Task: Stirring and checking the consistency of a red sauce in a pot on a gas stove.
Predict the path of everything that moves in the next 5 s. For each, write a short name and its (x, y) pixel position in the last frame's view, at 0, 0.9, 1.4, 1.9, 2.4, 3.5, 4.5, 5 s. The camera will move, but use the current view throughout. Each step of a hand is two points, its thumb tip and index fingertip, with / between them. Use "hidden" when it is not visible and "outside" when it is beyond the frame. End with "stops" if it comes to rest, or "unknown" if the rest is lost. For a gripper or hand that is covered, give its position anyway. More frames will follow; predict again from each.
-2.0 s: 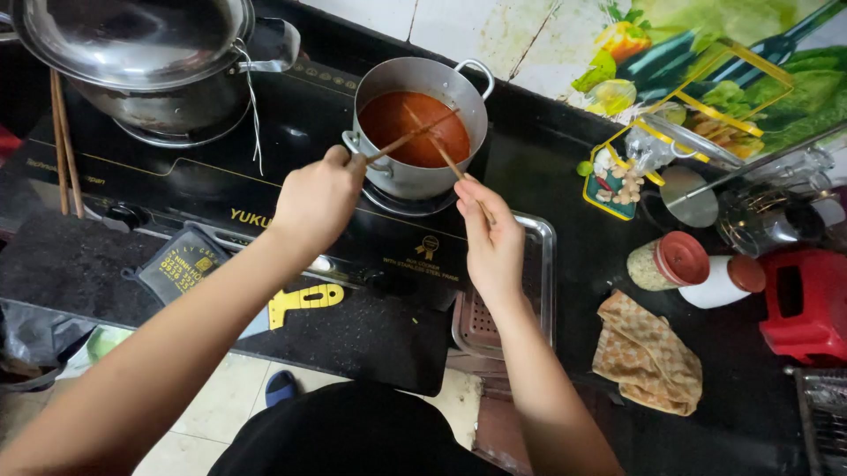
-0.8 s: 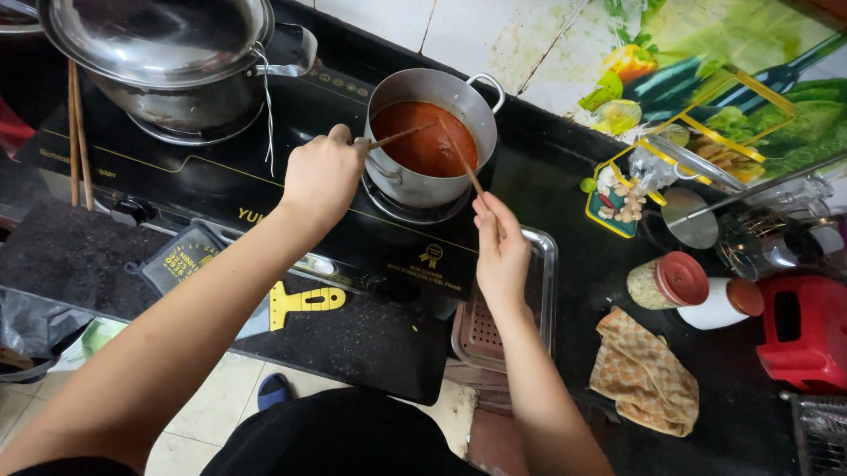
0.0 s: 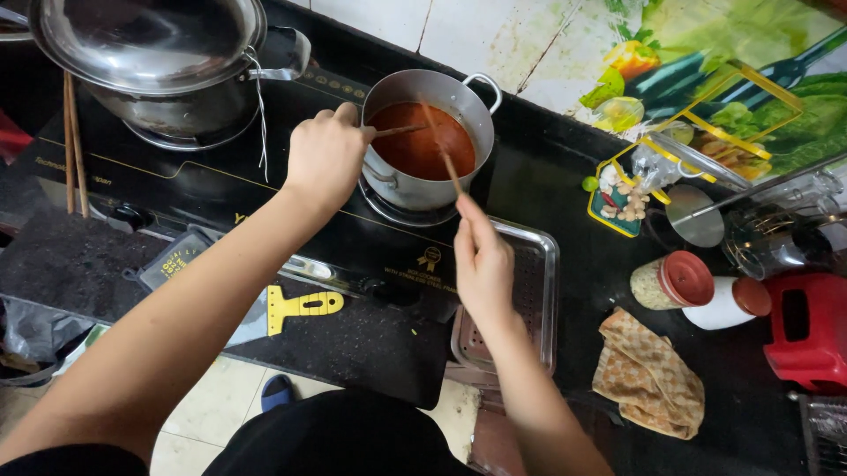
wooden chopstick: (389, 132) (410, 138) (412, 143) (416, 128) (416, 108) (410, 123) stops
wooden chopstick: (441, 145) (473, 147) (456, 150) (453, 152) (458, 143) (453, 128) (450, 146) (461, 103)
left hand: (360, 141)/(372, 133) (375, 177)/(380, 147) (389, 200)/(385, 156) (395, 196)/(390, 149) (392, 189)/(387, 139) (390, 195)/(386, 148) (398, 191)/(391, 145) (390, 195)/(385, 151)
right hand: (461, 223)/(463, 197) (485, 205)/(488, 183) (469, 197)/(469, 181) (465, 202)/(467, 182) (465, 201)/(470, 178) (455, 192)/(461, 170) (453, 200)/(459, 180) (458, 185)/(468, 158)

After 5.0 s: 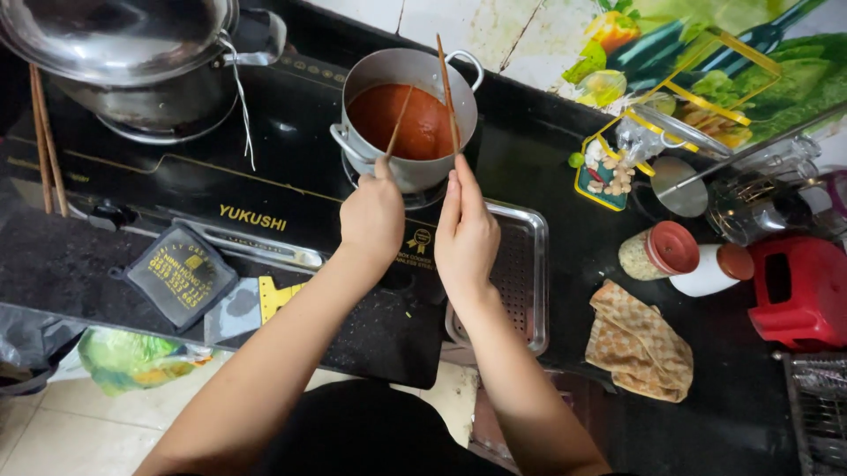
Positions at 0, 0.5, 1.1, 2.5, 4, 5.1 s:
wooden chopstick: (397, 128) (408, 103) (384, 129) (409, 152) (437, 189) (400, 173)
wooden chopstick: (449, 99) (442, 161) (431, 126) (434, 147) (450, 185) (491, 168)
left hand: (384, 197)/(374, 153) (389, 188)/(380, 142) (373, 195)/(361, 188) (396, 226)/(403, 221) (394, 260)/(403, 262) (371, 232)/(388, 235)
right hand: (453, 183)/(461, 154) (443, 203)/(448, 179) (444, 203)/(449, 178) (452, 241)/(437, 233) (528, 263)/(522, 231) (507, 193)/(507, 179)

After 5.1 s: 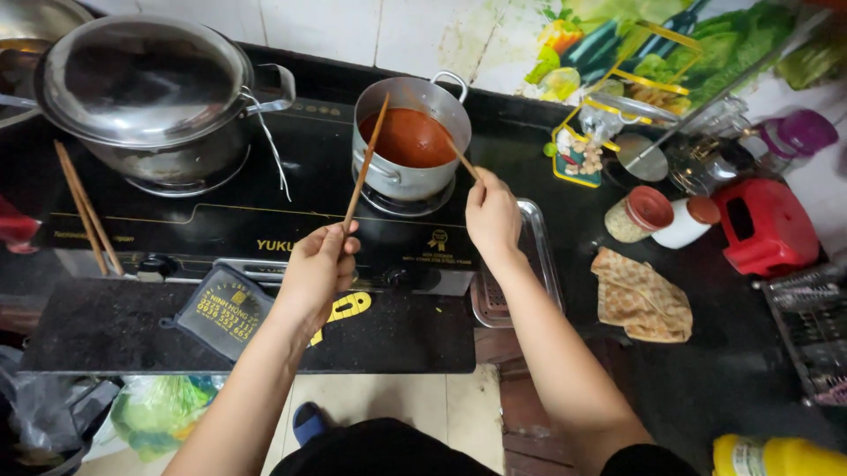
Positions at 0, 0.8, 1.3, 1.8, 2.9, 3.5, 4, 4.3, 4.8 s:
wooden chopstick: (365, 165) (518, 253) outside outside outside hidden hidden hidden hidden
wooden chopstick: (462, 157) (572, 279) outside outside outside hidden hidden hidden hidden
left hand: (339, 225)/(357, 228) (488, 339)/(493, 336) outside outside outside outside outside outside (624, 377)/(618, 381)
right hand: (479, 181)/(479, 168) (532, 373)/(519, 358) outside outside outside outside outside outside outside

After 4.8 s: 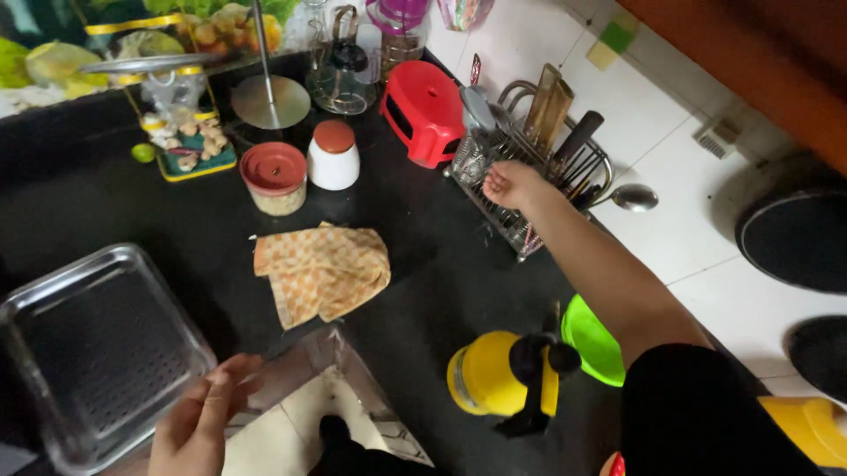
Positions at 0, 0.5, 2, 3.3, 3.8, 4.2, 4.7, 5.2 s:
metal ladle with black handle: hidden (488, 120) (50, 152) outside outside outside outside outside
left hand: (220, 373)/(241, 367) (252, 301)/(264, 306) (42, 327)/(82, 295) outside outside outside outside outside
right hand: (496, 164)/(494, 167) (496, 135)/(494, 138) (118, 394)/(71, 391) outside outside outside outside outside

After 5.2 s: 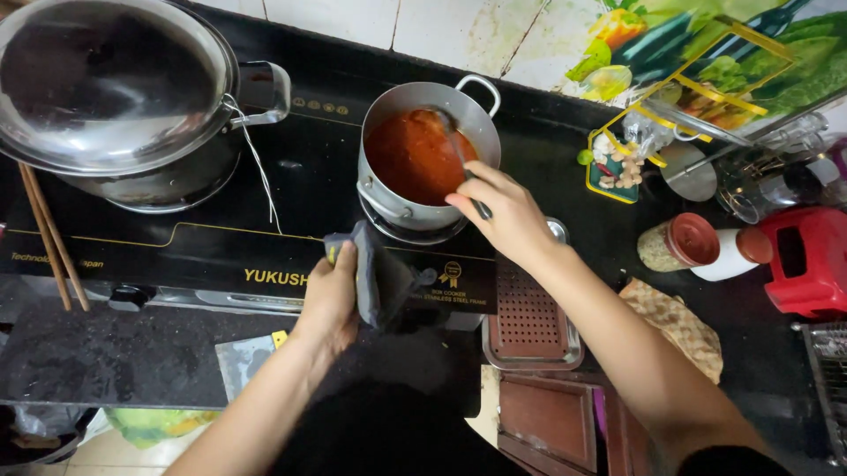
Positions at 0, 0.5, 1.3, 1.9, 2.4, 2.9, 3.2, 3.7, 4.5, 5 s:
metal ladle with black handle: (462, 161) (480, 198) (464, 133) (457, 143) (468, 153) (488, 148) (488, 169) (470, 143) (492, 151) (482, 156)
grey pot holder with yellow print: (375, 275) (363, 238) (370, 222) (378, 222) (386, 222) (392, 226) (389, 226) (382, 222) stops
left hand: (346, 242)/(363, 248) (343, 210)/(355, 212) (359, 191)/(374, 198) (369, 190)/(381, 200) (378, 189)/(368, 202) (380, 190)/(368, 206) (378, 190)/(367, 204) (373, 185)/(373, 200) (367, 187)/(369, 202) (367, 190)/(369, 201)
right hand: (452, 203)/(464, 194) (521, 235)/(509, 231) (484, 151)/(472, 140) (504, 92)/(495, 116) (481, 195)/(484, 188) (500, 169)/(493, 166) (504, 147)/(489, 154) (476, 146)/(475, 138) (500, 128)/(494, 139) (492, 139)/(482, 149)

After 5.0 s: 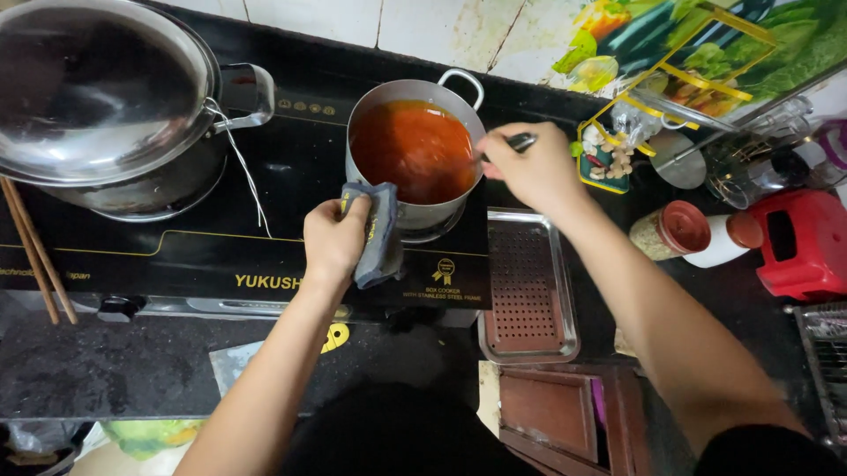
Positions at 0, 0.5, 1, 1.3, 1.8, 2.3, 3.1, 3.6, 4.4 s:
metal ladle with black handle: (476, 156) (461, 170) (472, 169) (471, 168) (462, 153) (454, 164) (461, 143) (443, 154) (442, 164)
right hand: (486, 138)/(477, 148) (469, 155)/(463, 161) (478, 156)/(475, 163) (477, 156)/(478, 154) (471, 142)/(473, 145) (454, 151)/(451, 158) (465, 143)/(463, 150) (449, 141)/(448, 144) (448, 154)/(450, 155)

